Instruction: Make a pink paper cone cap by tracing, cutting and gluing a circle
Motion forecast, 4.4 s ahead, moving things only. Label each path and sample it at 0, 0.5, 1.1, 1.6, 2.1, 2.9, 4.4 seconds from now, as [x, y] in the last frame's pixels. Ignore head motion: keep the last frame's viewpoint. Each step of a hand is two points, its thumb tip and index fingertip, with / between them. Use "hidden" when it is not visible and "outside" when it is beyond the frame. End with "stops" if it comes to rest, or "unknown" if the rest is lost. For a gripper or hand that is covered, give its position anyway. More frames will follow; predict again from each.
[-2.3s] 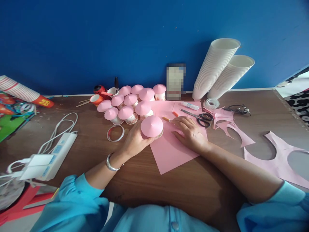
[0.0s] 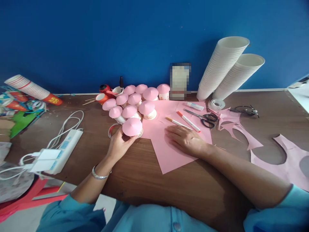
paper cup with pink cone cap: [133, 128] [130, 127] [127, 126] [128, 127] [125, 127] [153, 122] [172, 112]
right hand: [171, 139]/[166, 136] [171, 138]/[167, 136] [171, 139]/[166, 136] [169, 145]/[163, 136] [171, 148]/[165, 137] [171, 147]/[165, 137] [169, 120]/[173, 110]

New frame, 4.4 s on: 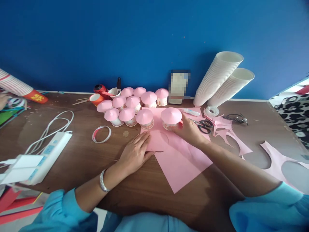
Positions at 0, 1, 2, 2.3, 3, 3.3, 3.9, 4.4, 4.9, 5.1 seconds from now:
paper cup with pink cone cap: [171, 118] [159, 110] stops
pink paper sheet with round cutouts: [179, 152] [179, 152] [179, 152] [179, 152] [179, 152] [179, 152] [181, 156] [185, 173] [155, 188] [153, 185]
white marker with orange end: [180, 131] [180, 131] [180, 131] [180, 131] [181, 140] [184, 138] [193, 131] [198, 129] [203, 133] [203, 133]
orange marker cap: [172, 125] [172, 125] hidden hidden [171, 134] [175, 133] [185, 127] [190, 127] stops
white marker with red cap: hidden hidden hidden hidden [184, 132] [192, 132] hidden hidden [214, 135] [214, 135]
left hand: [153, 151]/[152, 137] [143, 143]/[145, 130] [150, 143]/[151, 134] [150, 143]/[151, 133] [147, 142]/[153, 132] [147, 142]/[152, 135] [168, 132]/[168, 128] [165, 140]/[160, 140] [133, 171]/[127, 162] [131, 171]/[125, 166]
right hand: [168, 125]/[172, 115] [157, 117]/[159, 107] [160, 117]/[163, 110] [162, 118]/[164, 110] [182, 147]/[177, 137] [194, 143]/[185, 138] [204, 136]/[196, 131] [211, 133]/[204, 128] [202, 147]/[194, 137] [210, 178]/[201, 173]

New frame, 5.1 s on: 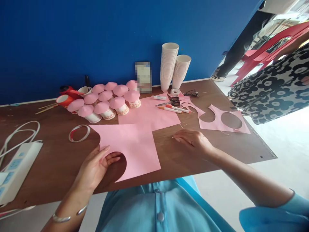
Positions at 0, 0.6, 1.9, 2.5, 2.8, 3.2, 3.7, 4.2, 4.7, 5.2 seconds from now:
pink paper sheet with round cutouts: [131, 150] [126, 140] [155, 135] stops
thin tape ring: [79, 133] [79, 133] [79, 133] [79, 133] [79, 133] [79, 133] [79, 133] [122, 128] [141, 126] [140, 126]
left hand: [113, 148]/[107, 148] [106, 142]/[102, 144] [133, 133]/[130, 136] [161, 148]/[164, 124] [161, 147]/[161, 119] [148, 145]/[147, 120] [110, 137]/[111, 127] [119, 136]/[122, 136] [136, 132]/[138, 126] [138, 139]/[137, 117]
right hand: [177, 137]/[172, 137] [183, 148]/[179, 152] [171, 135]/[164, 129] [162, 99]/[159, 97] [159, 103]/[154, 96] [156, 122]/[148, 115] [157, 121]/[153, 119] [159, 127]/[157, 127] [159, 126]/[155, 123] [143, 134]/[138, 116]

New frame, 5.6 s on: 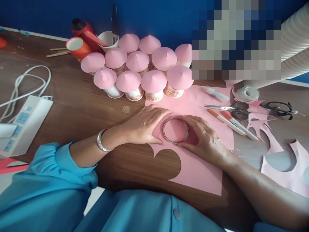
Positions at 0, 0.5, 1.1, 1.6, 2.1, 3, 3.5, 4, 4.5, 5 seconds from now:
white marker with orange end: [227, 122] [227, 122] [227, 122] [227, 122] [227, 122] [222, 115] [217, 128] [213, 134] [210, 134] [282, 115]
orange marker cap: [212, 113] [212, 113] [212, 113] [212, 113] [212, 113] [213, 110] [216, 110] [204, 117] [183, 126] [154, 102]
left hand: [162, 143]/[175, 114] [162, 142]/[175, 115] [169, 136]/[181, 127] [175, 142]/[179, 130] [176, 138]/[184, 128] [176, 140]/[187, 123] [175, 141]/[186, 124] [178, 144]/[187, 122] [188, 131]/[191, 127] [158, 107]/[159, 101]
right hand: [177, 141]/[180, 117] [176, 142]/[178, 116] [176, 142]/[180, 114] [176, 142]/[182, 113] [177, 141]/[181, 114] [231, 115]/[227, 116] [213, 126]/[216, 126] [206, 134]/[210, 132] [211, 140]/[205, 132] [290, 113]/[281, 114]

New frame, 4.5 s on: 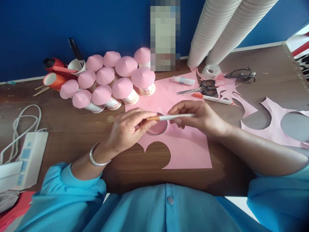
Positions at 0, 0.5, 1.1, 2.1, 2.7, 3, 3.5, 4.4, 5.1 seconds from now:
white marker with orange end: [173, 117] [206, 86] [187, 98] [186, 96] [184, 95] [184, 95] [185, 96] [187, 91] [185, 93]
orange marker cap: [153, 119] [121, 107] [116, 121] stops
left hand: [156, 121]/[158, 117] [122, 109]/[122, 105] [117, 123]/[118, 118] [178, 161]/[172, 124] [179, 162]/[171, 122] [179, 161]/[171, 122] [180, 161]/[171, 122] [160, 133]/[172, 123] [161, 129]/[170, 122]
right hand: [171, 122]/[170, 117] [208, 83]/[211, 84] [191, 89]/[195, 96] [189, 92]/[191, 95] [185, 94]/[191, 92] [186, 95]/[191, 92] [187, 93]/[190, 91] [194, 82]/[191, 88] [191, 86]/[190, 92]

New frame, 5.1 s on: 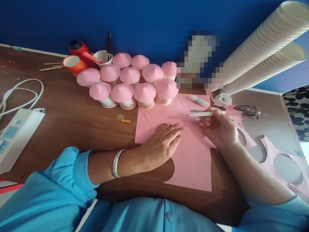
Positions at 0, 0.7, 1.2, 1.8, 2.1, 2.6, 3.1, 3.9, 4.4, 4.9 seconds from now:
white marker with orange end: [206, 114] [205, 114] [204, 114] [204, 114] [203, 114] [199, 116] [160, 110] [154, 115] [159, 112] [175, 113]
left hand: [173, 141]/[181, 136] [162, 159]/[172, 148] [161, 144]/[167, 121] [171, 153]/[181, 136] [170, 166]/[179, 138] [167, 174]/[178, 138] [169, 174]/[178, 139] [169, 175]/[178, 138] [169, 173]/[178, 138] [166, 174]/[177, 138]
right hand: [215, 110]/[210, 114] [212, 109]/[210, 114] [213, 110]/[210, 113] [212, 110]/[208, 113] [212, 110]/[208, 112] [206, 110]/[201, 113] [155, 101]/[162, 112] [145, 108]/[161, 115] [153, 105]/[166, 114] [173, 106]/[175, 115]

